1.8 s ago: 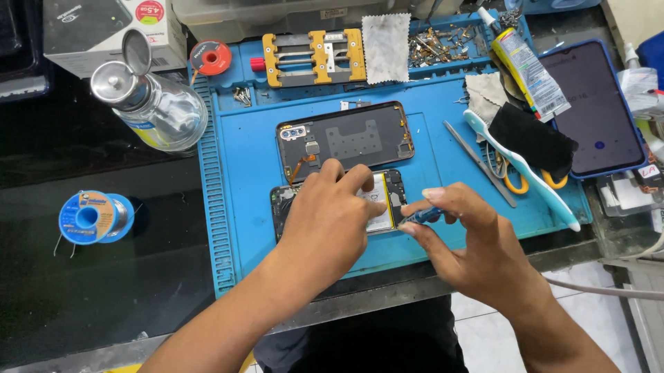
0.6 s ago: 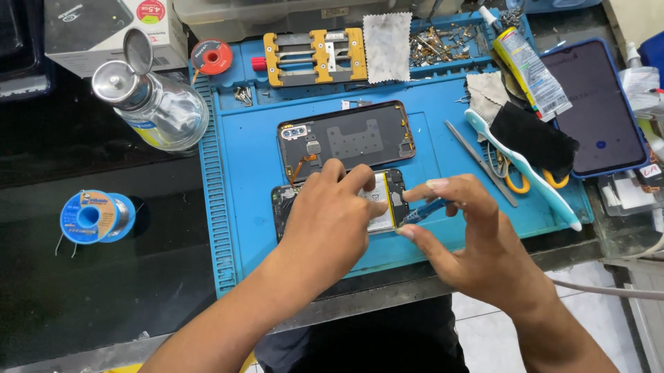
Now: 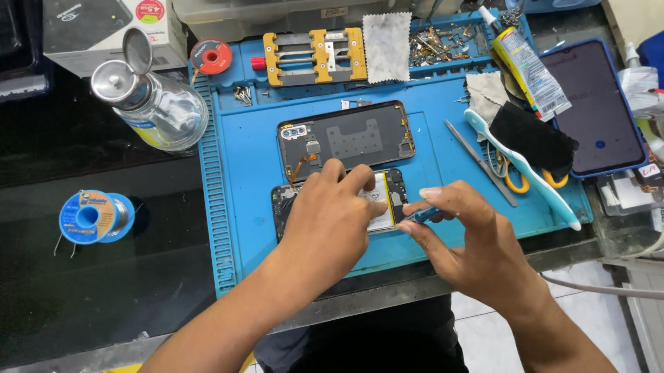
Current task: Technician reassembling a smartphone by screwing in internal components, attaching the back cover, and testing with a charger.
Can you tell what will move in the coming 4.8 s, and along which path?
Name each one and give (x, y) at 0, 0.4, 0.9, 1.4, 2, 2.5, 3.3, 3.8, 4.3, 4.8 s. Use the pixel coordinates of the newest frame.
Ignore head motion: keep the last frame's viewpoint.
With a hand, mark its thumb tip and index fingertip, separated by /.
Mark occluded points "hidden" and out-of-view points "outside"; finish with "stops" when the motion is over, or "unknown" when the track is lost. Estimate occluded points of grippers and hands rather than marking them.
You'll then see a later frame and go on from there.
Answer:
blue precision screwdriver: (423, 214) (483, 141) (408, 120) (423, 136) (426, 136) (458, 152) (464, 196) (423, 220) (437, 210) (438, 212)
left hand: (363, 213)/(381, 207) (354, 202)/(373, 196) (331, 161)/(342, 139) (365, 172)/(358, 167) (362, 173)/(355, 172) (336, 187)/(373, 164) (362, 212)/(398, 210) stops
right hand: (407, 232)/(427, 199) (444, 151)/(542, 92) (378, 138)/(431, 75) (389, 151)/(463, 86) (388, 154)/(461, 92) (417, 168)/(495, 105) (429, 213)/(492, 158) (412, 251)/(432, 220) (423, 231)/(448, 192) (418, 230)/(443, 196)

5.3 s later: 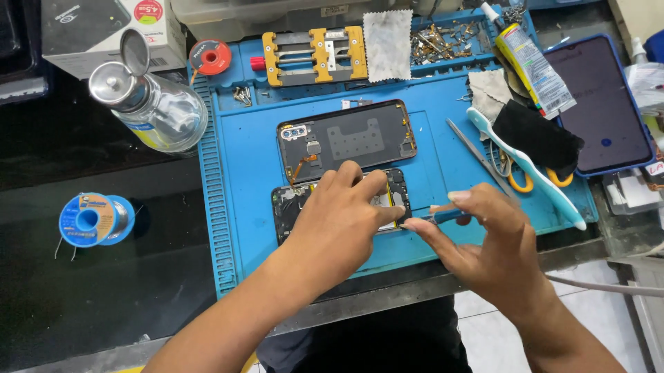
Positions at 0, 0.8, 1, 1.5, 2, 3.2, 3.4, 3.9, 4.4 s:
blue precision screwdriver: (443, 216) (437, 209) (442, 207) (439, 209) (431, 215) (439, 141) (429, 152) stops
smartphone body with battery and black screen: (341, 205) (342, 205) (342, 206) (342, 206) (343, 207) (328, 219) stops
red and black phone back cover: (347, 140) (347, 140) (347, 140) (347, 140) (347, 140) (348, 141) (343, 135) (352, 162) (349, 195)
left hand: (364, 214)/(400, 211) (363, 215)/(401, 209) (363, 216)/(400, 212) (364, 216)/(400, 212) (366, 215)/(402, 211) (288, 141)/(285, 118) (285, 140)/(283, 118) (272, 186)/(295, 166) (302, 255)/(306, 203)
right hand: (410, 233)/(457, 200) (425, 230)/(448, 192) (419, 232)/(457, 184) (414, 235)/(456, 192) (409, 239)/(434, 196) (429, 152)/(438, 110) (413, 142)/(417, 90) (415, 156)/(405, 127) (410, 219)/(400, 199)

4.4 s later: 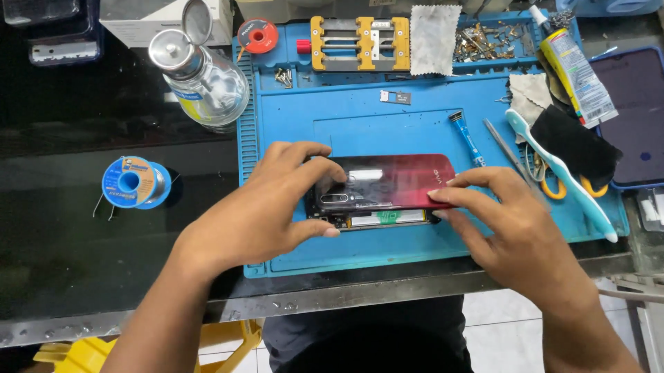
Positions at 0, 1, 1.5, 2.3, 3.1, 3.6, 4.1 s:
smartphone body with battery and black screen: (373, 214) (373, 216) hidden hidden (357, 110) (361, 124) (374, 143)
red and black phone back cover: (384, 183) (376, 196) (375, 196) (377, 195) (354, 103) (358, 123) (369, 130)
left hand: (334, 237)/(342, 187) (335, 250)/(338, 193) (335, 241)/(336, 192) (330, 240)/(332, 199) (363, 110)/(279, 38) (367, 133)/(298, 38) (368, 139)/(296, 45)
right hand: (444, 212)/(436, 191) (427, 235)/(421, 218) (416, 233)/(406, 206) (414, 231)/(402, 204) (405, 142)/(398, 110) (418, 169)/(392, 131) (424, 164)/(395, 131)

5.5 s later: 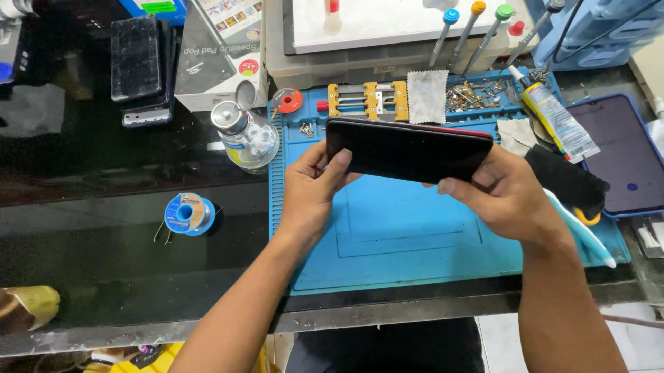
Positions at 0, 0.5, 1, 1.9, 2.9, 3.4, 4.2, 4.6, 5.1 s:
smartphone body with battery and black screen: (407, 152) (408, 155) (393, 165) (397, 196) (405, 184) (405, 184) (400, 166) (409, 174) (401, 155)
red and black phone back cover: (412, 126) (413, 127) (395, 151) (397, 183) (405, 164) (405, 163) (398, 144) (407, 134) (403, 162)
left hand: (348, 154)/(352, 139) (350, 158)/(353, 142) (341, 153)/(340, 128) (377, 187)/(377, 168) (356, 169)/(347, 157) (355, 167)/(348, 157) (344, 163)/(336, 151) (361, 174)/(357, 136) (331, 170)/(339, 157)
right hand: (443, 188)/(443, 159) (449, 191)/(458, 180) (430, 188)/(431, 162) (420, 194)/(412, 180) (456, 185)/(458, 155) (462, 178)/(458, 155) (462, 176)/(470, 140) (480, 148)/(480, 132) (494, 164)/(465, 132)

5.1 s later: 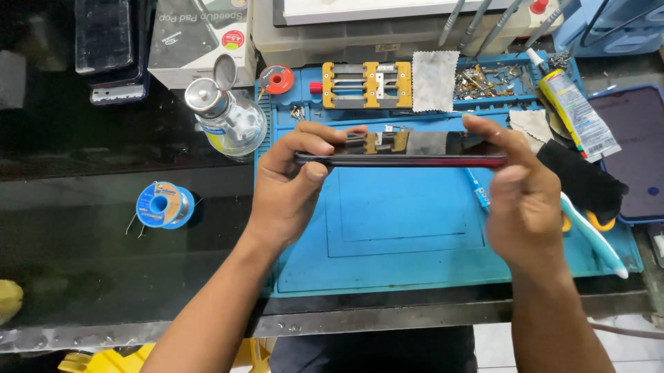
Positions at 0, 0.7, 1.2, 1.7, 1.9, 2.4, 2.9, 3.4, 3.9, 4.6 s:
smartphone body with battery and black screen: (400, 154) (402, 164) (390, 175) (389, 179) (386, 176) (377, 195) (381, 192) (372, 234) (350, 146) (339, 148)
red and black phone back cover: (403, 163) (403, 172) (388, 191) (387, 194) (386, 179) (377, 200) (381, 196) (382, 246) (373, 138) (349, 139)
left hand: (318, 171)/(328, 155) (333, 167)/(337, 160) (386, 204)/(366, 179) (388, 203)/(366, 182) (383, 187)/(369, 144) (388, 211)/(376, 188) (392, 211)/(382, 182) (371, 170)/(421, 201) (384, 161)/(343, 109) (393, 179)/(335, 118)
right hand: (510, 170)/(474, 128) (478, 182)/(462, 165) (405, 196)/(414, 176) (407, 196)/(412, 183) (415, 188)/(419, 171) (407, 203)/(405, 190) (412, 205)/(415, 187) (402, 237)/(395, 218) (394, 227)/(390, 181) (415, 207)/(398, 182)

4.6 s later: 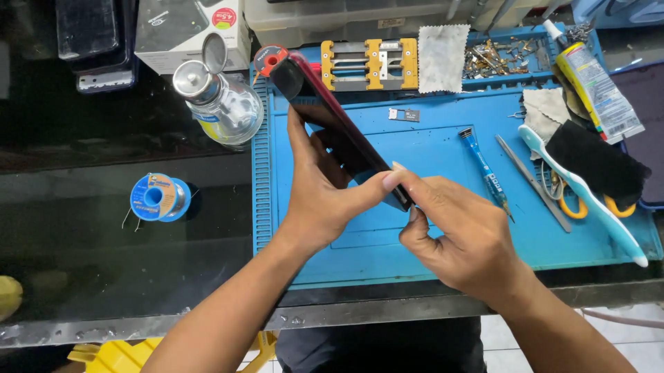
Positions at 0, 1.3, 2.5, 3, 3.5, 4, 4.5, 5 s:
smartphone body with battery and black screen: (338, 136) (337, 167) (381, 164) (381, 162) (385, 163) (385, 164) (325, 151) (328, 149)
red and black phone back cover: (350, 126) (341, 148) (395, 147) (403, 141) (403, 125) (400, 130) (331, 139) (336, 136)
left hand: (398, 169)/(334, 103) (361, 186)/(346, 94) (429, 218)/(370, 113) (417, 223)/(379, 119) (422, 217)/(362, 106) (411, 212)/(350, 109) (375, 188)/(317, 80) (366, 177)/(326, 84)
right hand: (421, 199)/(403, 172) (413, 227)/(489, 185) (425, 198)/(419, 163) (426, 177)/(429, 148) (440, 156)/(443, 125) (437, 164)/(444, 150) (404, 224)/(394, 178) (409, 206)/(394, 167)

